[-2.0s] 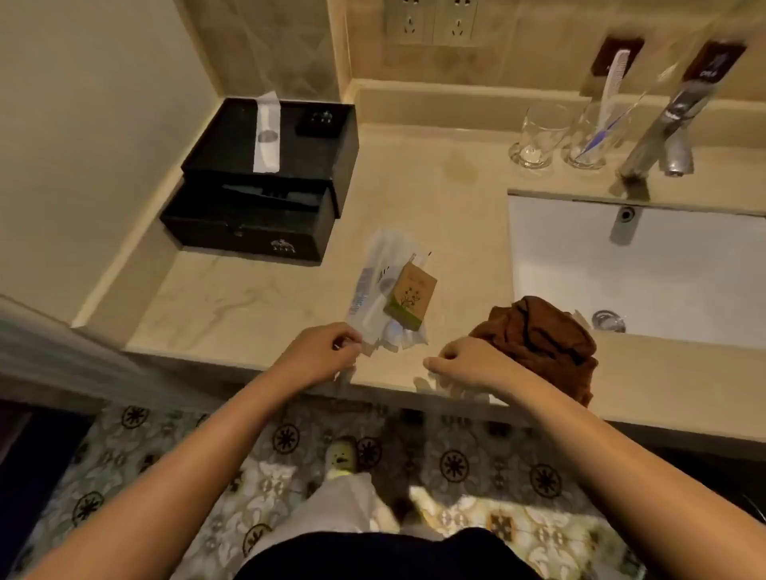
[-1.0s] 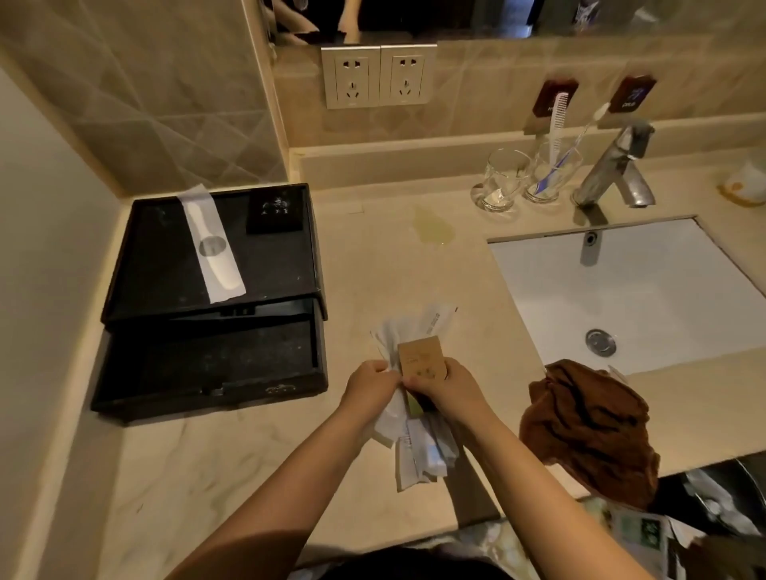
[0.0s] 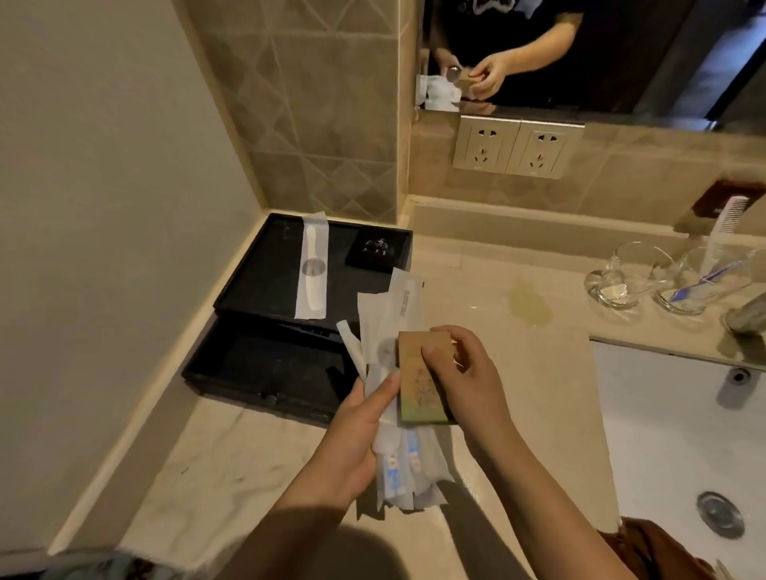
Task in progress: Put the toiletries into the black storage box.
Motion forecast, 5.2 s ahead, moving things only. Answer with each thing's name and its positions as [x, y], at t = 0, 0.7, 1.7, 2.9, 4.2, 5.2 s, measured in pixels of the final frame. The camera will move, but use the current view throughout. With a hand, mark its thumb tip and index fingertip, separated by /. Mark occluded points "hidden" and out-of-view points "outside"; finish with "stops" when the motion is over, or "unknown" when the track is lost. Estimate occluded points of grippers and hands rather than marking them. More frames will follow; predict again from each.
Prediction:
small brown and green carton: [425, 377] [367, 297] stops
wrapped white comb: [389, 350] [234, 278] [226, 292] [274, 259] [269, 262] [266, 265]
wrapped toothbrush packet: hidden hidden hidden [205, 339] [211, 350] [287, 351]
left hand: [402, 375]/[409, 357] [248, 296]/[261, 299] [237, 310]/[255, 313] [224, 331]/[233, 328] [225, 343]/[240, 336] [227, 392]/[233, 377]
right hand: [430, 344]/[430, 327] [378, 262]/[384, 262] [313, 277]/[316, 260] [286, 242]/[285, 253] [252, 282]/[267, 244] [320, 360]/[317, 381]

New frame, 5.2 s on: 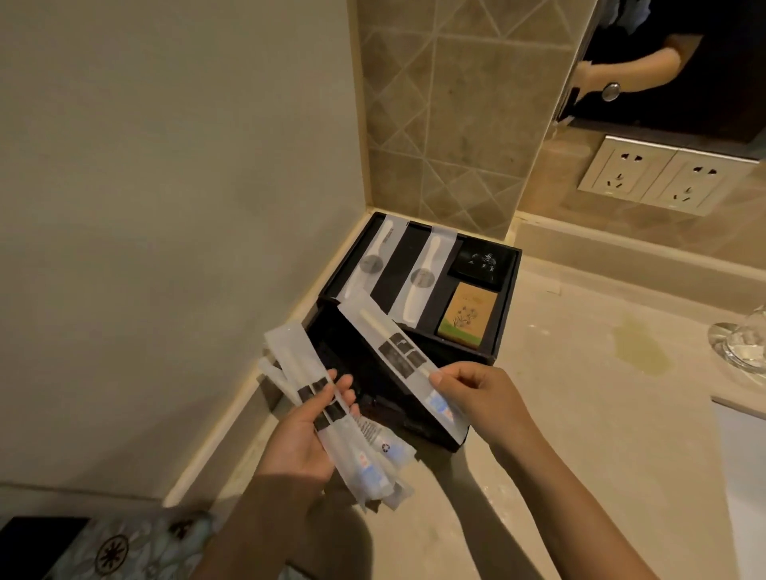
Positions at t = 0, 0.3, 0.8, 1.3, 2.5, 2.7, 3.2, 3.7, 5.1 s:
wrapped toothbrush packet: [402, 356] [409, 381] [394, 359] [399, 345] [400, 339] stops
wrapped toothbrush packet: [322, 404] [300, 460] [284, 439] [289, 440] [331, 410] [336, 411] [327, 415] [331, 385] [302, 456]
left hand: [337, 386]/[341, 371] [312, 436]/[323, 436] [308, 412]/[311, 405] [308, 423]/[315, 409] [328, 401]/[347, 377] [336, 402]/[350, 378] [339, 398]/[346, 376] [354, 364]/[356, 354] [317, 418]/[325, 410]
right hand: [432, 371]/[426, 393] [437, 378]/[437, 399] [425, 370]/[423, 358] [392, 370]/[419, 358] [357, 416]/[366, 427] [372, 415]/[367, 421] [411, 409]/[399, 383] [422, 417]/[408, 427] [388, 377]/[401, 375]

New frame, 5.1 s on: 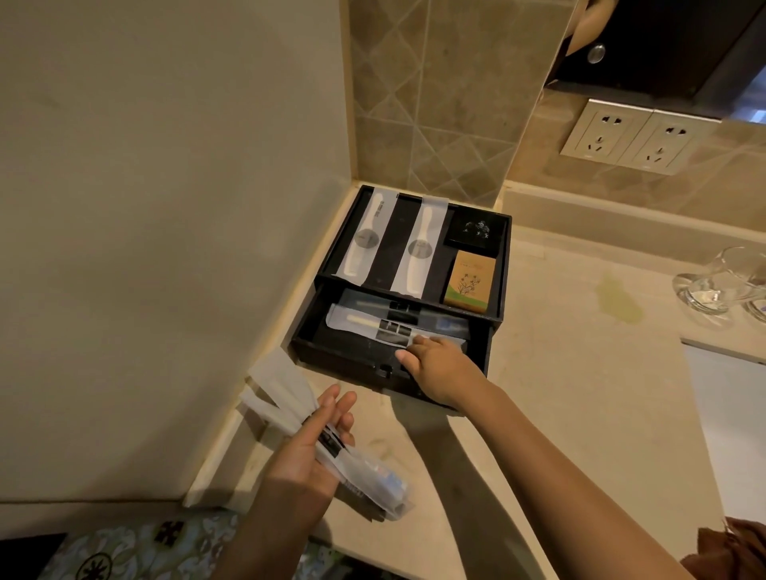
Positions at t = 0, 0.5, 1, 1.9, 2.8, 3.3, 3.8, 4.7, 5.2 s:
wrapped toothbrush packet: [328, 435] [328, 433] [329, 431] [359, 384] [391, 355] [396, 346] stops
wrapped toothbrush packet: [314, 440] [315, 438] [316, 438] [337, 401] [312, 455] [315, 455] [326, 450] [380, 367] [390, 368]
left hand: [339, 396]/[345, 387] [338, 393]/[345, 384] [337, 392]/[343, 384] [352, 366]/[365, 336] [303, 403]/[318, 383] [310, 405]/[323, 389] [320, 400]/[332, 385] [362, 347]/[372, 320] [359, 343]/[365, 325]
right hand: [398, 349]/[406, 347] [397, 348]/[410, 331] [398, 361]/[412, 350] [387, 406]/[390, 414] [423, 348]/[418, 354] [432, 343]/[427, 337] [408, 352]/[402, 332] [424, 393]/[403, 418] [451, 394]/[431, 415]

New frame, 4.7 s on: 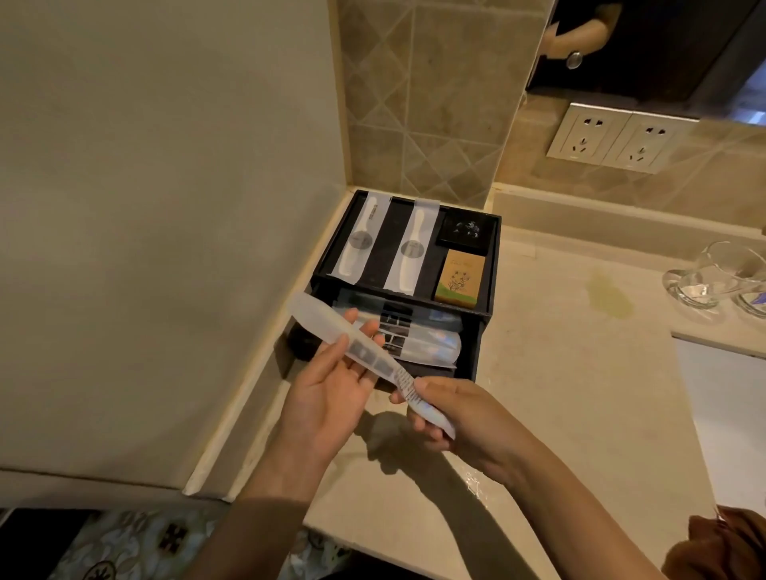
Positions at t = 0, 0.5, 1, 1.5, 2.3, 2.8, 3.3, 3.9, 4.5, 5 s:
wrapped toothbrush packet: [370, 358] [380, 359] [379, 356] [383, 359] [380, 350] [382, 351] [380, 351] [379, 347] stops
left hand: [351, 337]/[361, 313] [348, 333]/[356, 318] [343, 344]/[347, 329] [346, 349]/[350, 340] [322, 340]/[321, 348] [325, 338]/[321, 349] [324, 340]/[323, 349] [322, 341]/[321, 349] [380, 289]/[394, 261] [382, 290]/[397, 261]
right hand: [413, 382]/[392, 405] [438, 382]/[419, 402] [449, 377]/[435, 386] [440, 378]/[432, 373] [416, 350]/[423, 360] [414, 352]/[418, 348] [398, 344]/[396, 340] [391, 350]/[389, 347] [392, 389]/[401, 391] [393, 369]/[399, 375]

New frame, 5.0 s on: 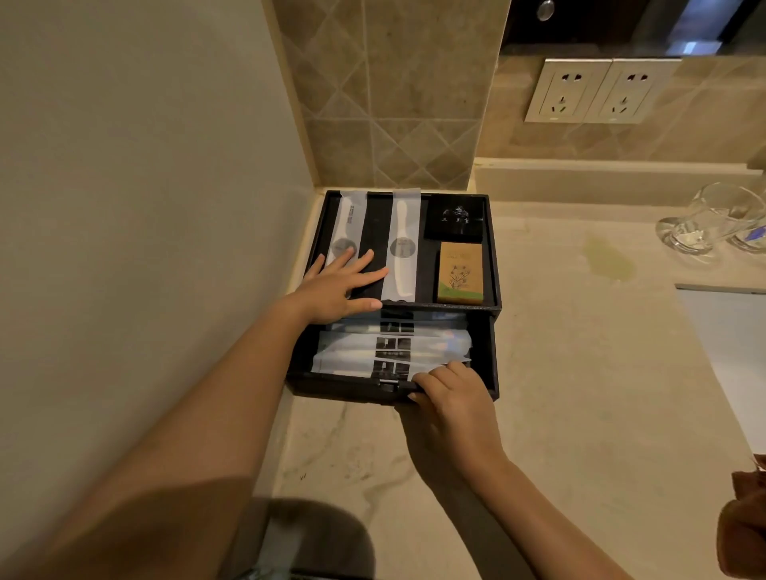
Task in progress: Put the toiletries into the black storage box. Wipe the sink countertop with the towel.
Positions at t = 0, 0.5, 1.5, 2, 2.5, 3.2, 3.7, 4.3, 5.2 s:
black storage box drawer: [393, 358] [393, 352] [398, 319] stops
brown towel: [743, 526] [743, 526] [743, 526] [743, 526] [743, 526] outside outside hidden outside
left hand: [379, 300]/[388, 265] [379, 303]/[387, 265] [379, 299]/[388, 263] [377, 301]/[387, 265] [393, 319]/[396, 287] [640, 460]/[625, 413] outside outside [604, 275]/[608, 263]
right hand: [411, 390]/[416, 392] [415, 384]/[417, 383] [449, 319]/[456, 325] [441, 321]/[445, 345] [522, 354]/[526, 332] outside outside outside outside

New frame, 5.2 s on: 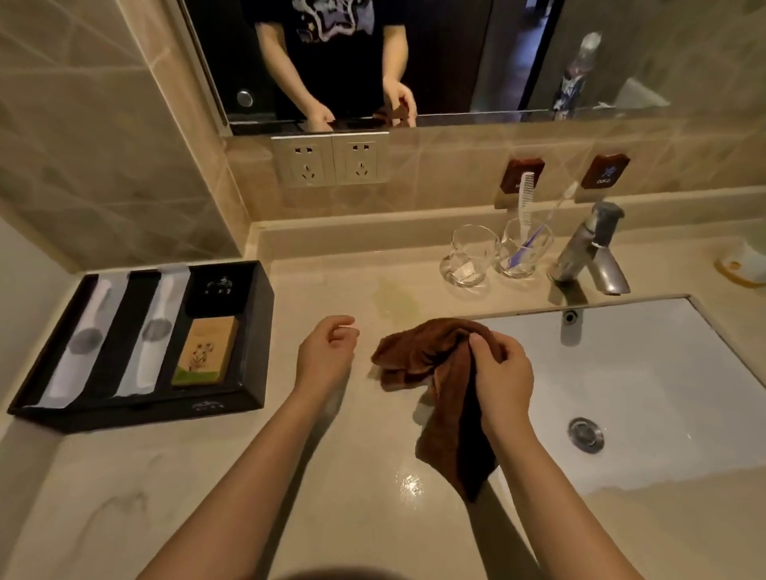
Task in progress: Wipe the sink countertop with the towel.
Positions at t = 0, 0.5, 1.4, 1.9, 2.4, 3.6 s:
brown towel: [449, 389] [422, 325] [374, 261] [338, 298] [391, 343] outside
left hand: [351, 332]/[356, 318] [338, 342]/[320, 328] [339, 347]/[318, 325] [324, 410]/[301, 373] [306, 452]/[284, 411] [329, 556]/[298, 490]
right hand: [479, 330]/[478, 326] [404, 331]/[445, 306] [344, 279]/[355, 254] [312, 341]/[304, 317] [378, 379]/[372, 347] [506, 500]/[502, 472]

